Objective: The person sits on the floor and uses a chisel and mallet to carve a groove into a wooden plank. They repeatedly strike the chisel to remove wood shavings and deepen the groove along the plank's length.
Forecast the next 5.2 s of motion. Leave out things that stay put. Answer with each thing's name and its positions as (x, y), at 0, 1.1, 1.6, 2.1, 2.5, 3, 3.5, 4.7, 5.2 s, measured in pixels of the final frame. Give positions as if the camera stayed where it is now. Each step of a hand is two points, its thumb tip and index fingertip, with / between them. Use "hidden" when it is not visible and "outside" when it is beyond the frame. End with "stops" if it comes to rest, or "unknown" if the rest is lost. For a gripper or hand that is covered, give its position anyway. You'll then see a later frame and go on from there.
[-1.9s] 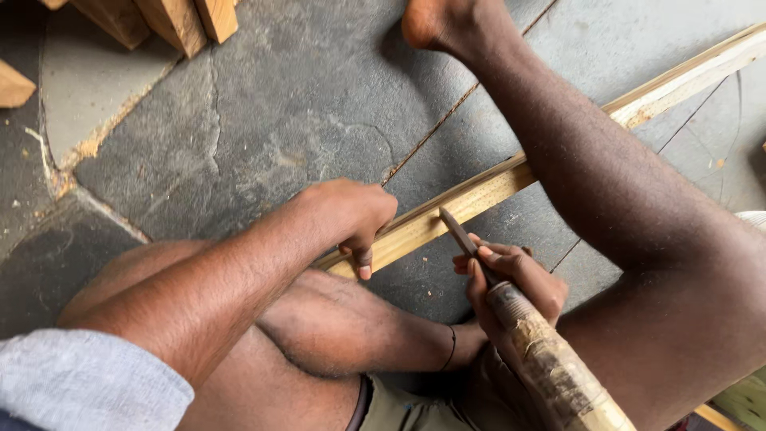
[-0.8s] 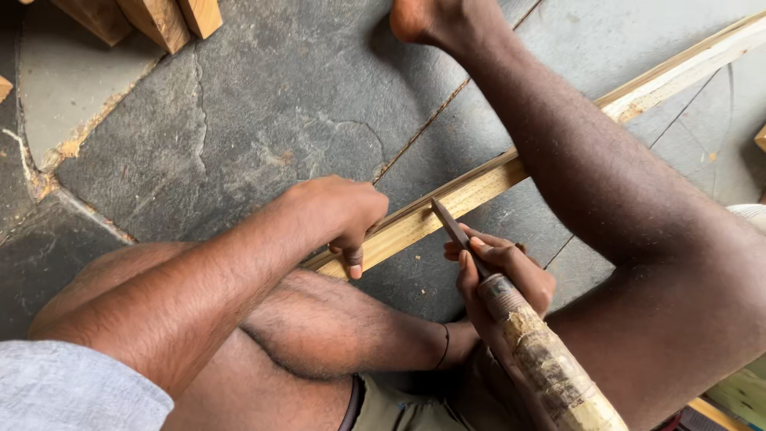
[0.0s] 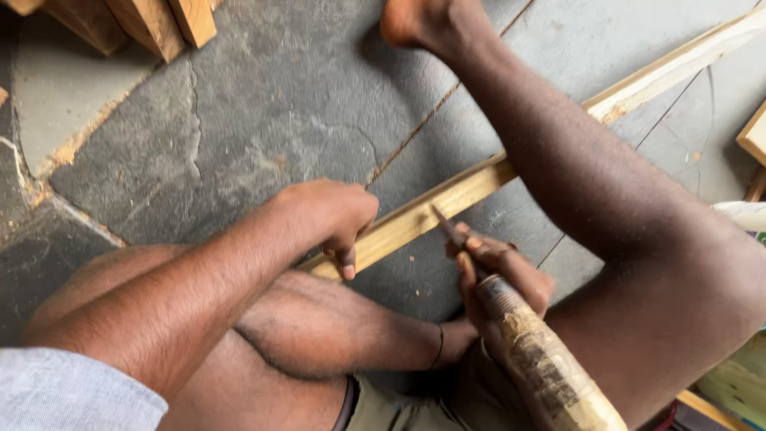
chisel with taped wooden handle: (515, 321) (544, 335) (590, 351) (576, 339) (566, 350) (559, 345) (541, 347) (512, 332) (525, 332)
long narrow pale wooden plank: (494, 172) (507, 177) (535, 209) (514, 193) (525, 193) (517, 175) (520, 181) (517, 169) (517, 169)
left hand: (345, 276)/(344, 248) (349, 286)/(343, 252) (395, 256)/(402, 241) (388, 283)/(373, 232) (398, 285)/(384, 230) (397, 266)/(369, 238) (404, 273)/(378, 245) (345, 128)/(339, 80) (374, 129)/(361, 82)
right hand: (468, 251)/(474, 246) (413, 27)/outside (408, 1)/outside (404, 20)/outside (398, 5)/outside (393, 17)/outside (392, 53)/(392, 21) (379, 92)/(380, 59) (378, 103)/(378, 71)

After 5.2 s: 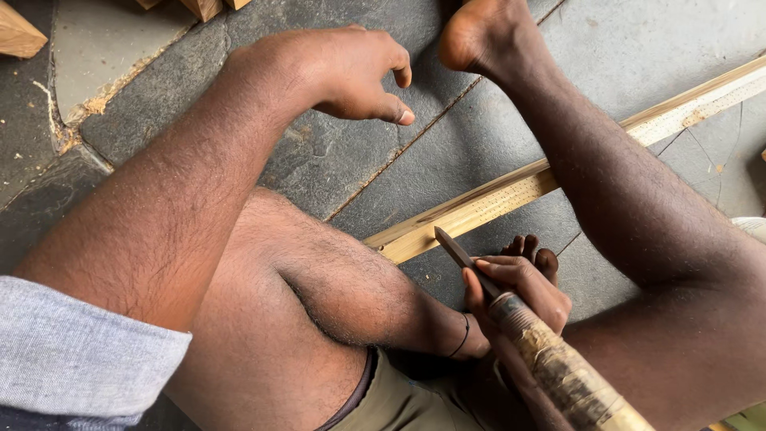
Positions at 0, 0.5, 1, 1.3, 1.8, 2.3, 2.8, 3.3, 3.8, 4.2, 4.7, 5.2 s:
chisel with taped wooden handle: (529, 335) (529, 335) (518, 328) (509, 327) (501, 328) (520, 324) (525, 334) (506, 334) (526, 334) (542, 342) (520, 328) (521, 330)
left hand: (406, 123)/(395, 75) (399, 113)/(390, 69) (405, 105)/(395, 63) (406, 100)/(396, 54) (400, 108)/(391, 65) (395, 105)/(384, 65) (396, 108)/(386, 67) (397, 105)/(386, 59) (397, 107)/(387, 63) (392, 110)/(383, 66) (401, 109)/(398, 63) (397, 112)/(387, 71)
right hand: (406, 97)/(409, 65) (410, 115)/(413, 84) (418, 116)/(423, 85) (421, 128)/(425, 99) (425, 147)/(429, 121) (429, 161)/(433, 135) (426, 169)/(431, 143) (442, 187)/(448, 164) (443, 196)/(449, 174) (447, 197)/(454, 175) (440, 209)/(447, 187) (452, 211)/(459, 192)

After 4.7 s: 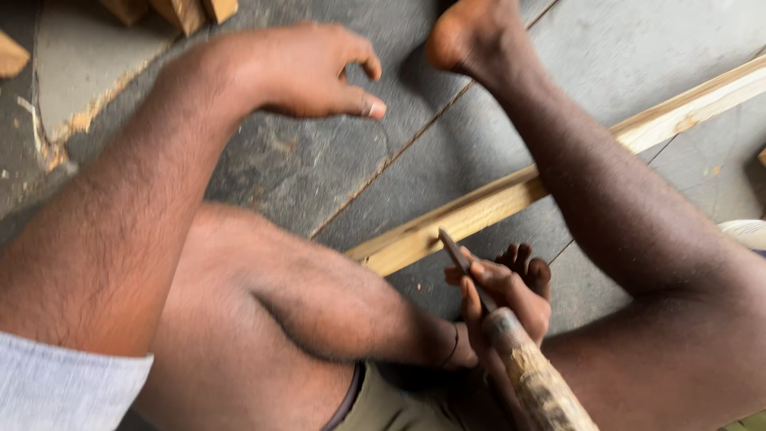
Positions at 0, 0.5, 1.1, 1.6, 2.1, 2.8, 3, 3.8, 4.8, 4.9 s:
chisel with taped wooden handle: (509, 335) (510, 337) (520, 338) (501, 331) (533, 347) (531, 345) (512, 343) (509, 335) (518, 324) (515, 325)
left hand: (384, 120)/(381, 74) (380, 123)/(371, 81) (382, 120)/(373, 73) (376, 123)/(365, 79) (382, 121)/(369, 75) (378, 126)/(366, 79) (388, 126)/(379, 80) (381, 124)/(370, 78) (380, 124)/(371, 80) (379, 129)/(369, 85)
right hand: (429, 216)/(435, 194) (441, 218)/(447, 199) (442, 226)/(449, 208) (445, 231)/(452, 214) (450, 237)/(457, 221) (460, 245)/(467, 230) (458, 246)/(465, 231) (467, 250)/(475, 238) (477, 257)/(485, 248) (478, 257)/(486, 247)

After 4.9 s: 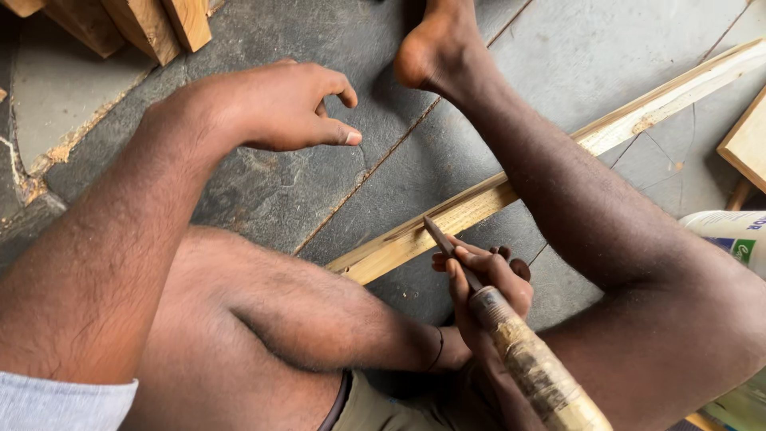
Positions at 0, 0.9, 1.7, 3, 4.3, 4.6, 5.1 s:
chisel with taped wooden handle: (503, 326) (531, 345) (578, 339) (512, 327) (529, 317) (520, 312) (520, 320)
left hand: (360, 139)/(350, 95) (363, 137)/(353, 92) (385, 149)/(374, 99) (375, 114)/(366, 72) (375, 111)/(365, 65) (375, 116)/(366, 69) (369, 118)/(360, 72)
right hand: (465, 260)/(472, 250) (470, 263)/(478, 256) (532, 271)/(547, 259) (462, 265)/(473, 267) (489, 263)/(501, 258) (484, 253)/(495, 254) (500, 258)/(512, 258)

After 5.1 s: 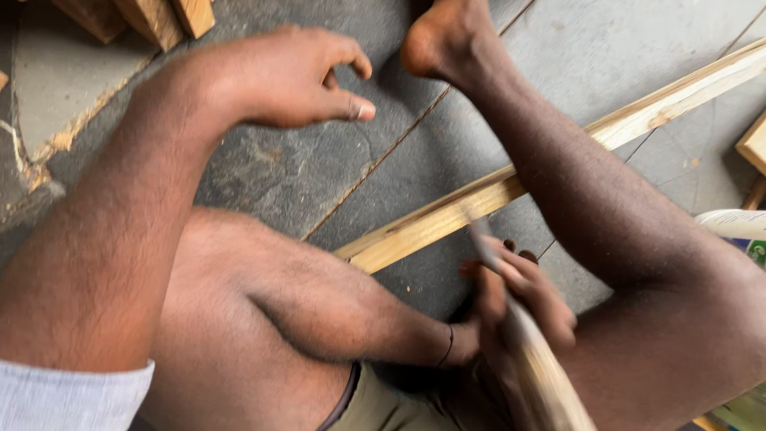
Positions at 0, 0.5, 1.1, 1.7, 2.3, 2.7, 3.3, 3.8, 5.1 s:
chisel with taped wooden handle: (522, 330) (511, 322) (526, 337) (539, 335) (523, 331) (536, 332) (560, 367) (555, 406) outside
long narrow pale wooden plank: (505, 186) (505, 186) (505, 186) (505, 186) (505, 186) (505, 186) (505, 186) (505, 186) (513, 207)
left hand: (365, 117)/(357, 68) (371, 114)/(362, 63) (367, 114)/(359, 65) (365, 118)/(359, 67) (367, 112)/(359, 63) (362, 109)/(355, 60) (356, 102)/(346, 47) (372, 223)/(360, 154) (349, 344)/(339, 285)
right hand: (502, 265)/(515, 265) (475, 263)/(484, 260) (484, 278)/(492, 263) (500, 277)/(521, 264) (485, 273)/(499, 267) (495, 271)/(504, 267) (537, 309)/(567, 302) (509, 315)/(521, 316) (602, 375)/(631, 370)

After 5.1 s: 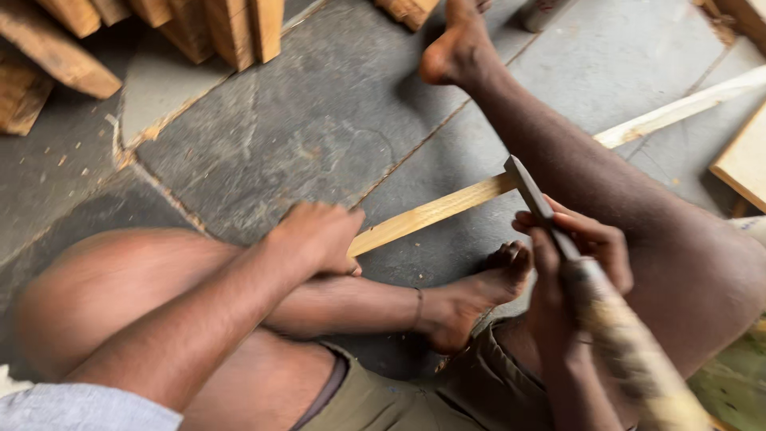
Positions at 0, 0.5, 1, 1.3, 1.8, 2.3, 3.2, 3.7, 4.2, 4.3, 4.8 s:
chisel with taped wooden handle: (594, 297) (616, 236) (516, 218) (521, 220) (511, 222) (514, 214) (494, 231) (494, 223) (516, 218) (520, 219) (510, 220)
long narrow pale wooden plank: (497, 186) (500, 182) (491, 162) (501, 179) stops
left hand: (354, 275)/(346, 229) (390, 238)/(387, 215) (396, 200)/(399, 165) (402, 205)/(405, 180) (410, 213)/(400, 158) (410, 224)/(410, 179) (398, 222)/(409, 180) stops
right hand: (542, 234)/(563, 228) (542, 200)/(567, 215) (446, 195)/(463, 192) (447, 185)/(467, 182) (462, 181)/(474, 185) (476, 171)/(484, 178) (442, 190)/(452, 191) (446, 176)/(455, 175) (469, 173)/(480, 173) (467, 176)/(478, 176) (460, 177)/(473, 182)

